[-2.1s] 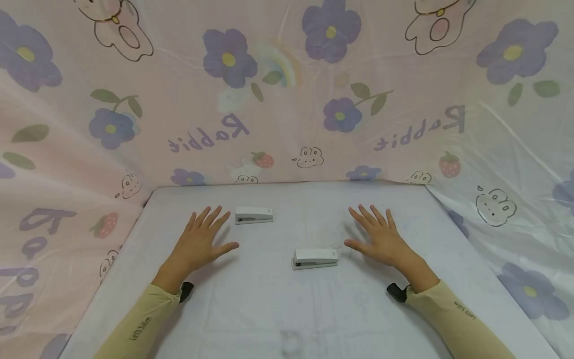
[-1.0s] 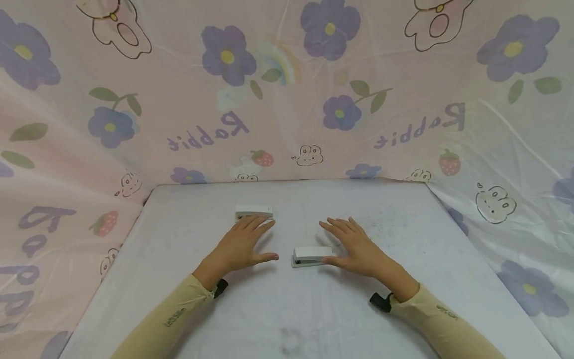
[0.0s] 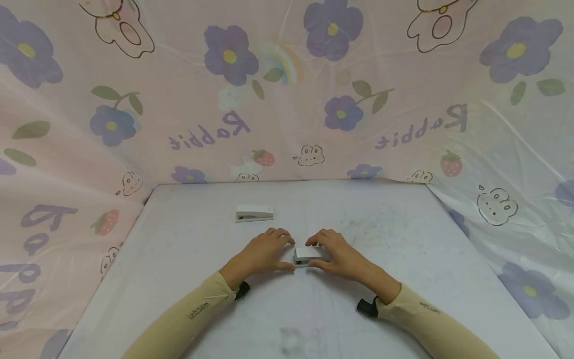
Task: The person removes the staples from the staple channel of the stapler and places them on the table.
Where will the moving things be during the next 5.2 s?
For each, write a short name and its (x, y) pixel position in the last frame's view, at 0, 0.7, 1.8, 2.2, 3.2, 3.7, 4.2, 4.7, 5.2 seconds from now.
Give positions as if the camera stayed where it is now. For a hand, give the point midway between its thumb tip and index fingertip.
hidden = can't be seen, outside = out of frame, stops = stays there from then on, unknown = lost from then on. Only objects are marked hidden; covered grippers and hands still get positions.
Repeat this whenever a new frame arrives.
white stapler: (314, 256) (314, 256) (315, 254) (318, 256) (328, 255) (334, 254) (333, 255) (329, 254) (327, 256)
right hand: (309, 257) (307, 259) (314, 252) (330, 246) (359, 247) (365, 253) (347, 248) (323, 259) (315, 263)

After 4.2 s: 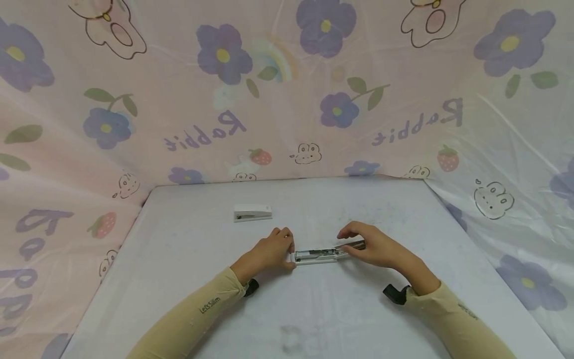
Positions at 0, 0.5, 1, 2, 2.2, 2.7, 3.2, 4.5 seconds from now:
silver strip of staples: (304, 254) (304, 254) (304, 254) (303, 252) (303, 251) (307, 250) (311, 258) (316, 272)
right hand: (345, 245) (321, 257) (314, 261) (310, 254) (307, 253) (313, 252) (319, 261) (326, 276)

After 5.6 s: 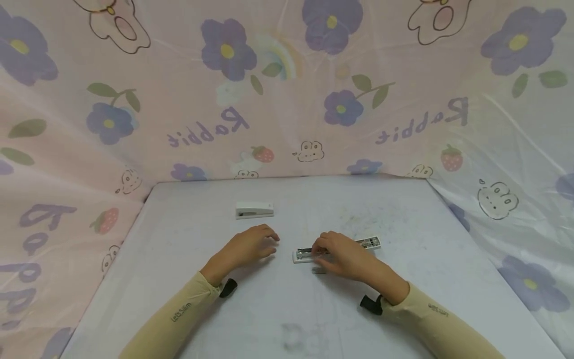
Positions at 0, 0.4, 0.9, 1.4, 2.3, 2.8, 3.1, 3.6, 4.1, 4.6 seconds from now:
left hand: (278, 249) (253, 236) (234, 220) (237, 214) stops
right hand: (316, 261) (299, 242) (281, 224) (263, 211) (246, 207) (245, 209) (246, 209) (246, 208) (246, 207) (250, 200)

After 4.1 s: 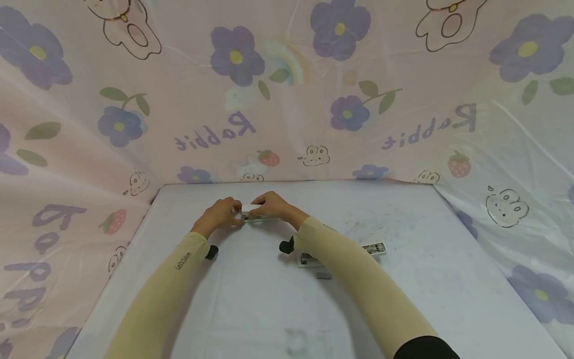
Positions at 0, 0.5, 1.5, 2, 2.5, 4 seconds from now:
white stapler: (255, 213) (259, 212) (267, 212) (271, 213) stops
right hand: (251, 210) (255, 204) (277, 197) (292, 202) (301, 209) (256, 218)

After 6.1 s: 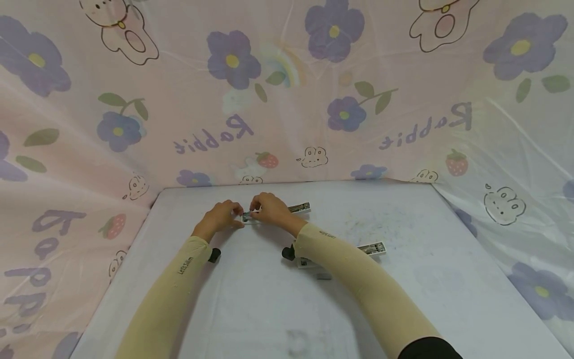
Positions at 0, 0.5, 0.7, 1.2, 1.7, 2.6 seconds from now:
silver strip of staples: (248, 213) (250, 212) (252, 213) (253, 221) (257, 230) (258, 232)
right hand: (252, 214) (256, 211) (257, 213) (259, 224) (260, 230) (263, 234)

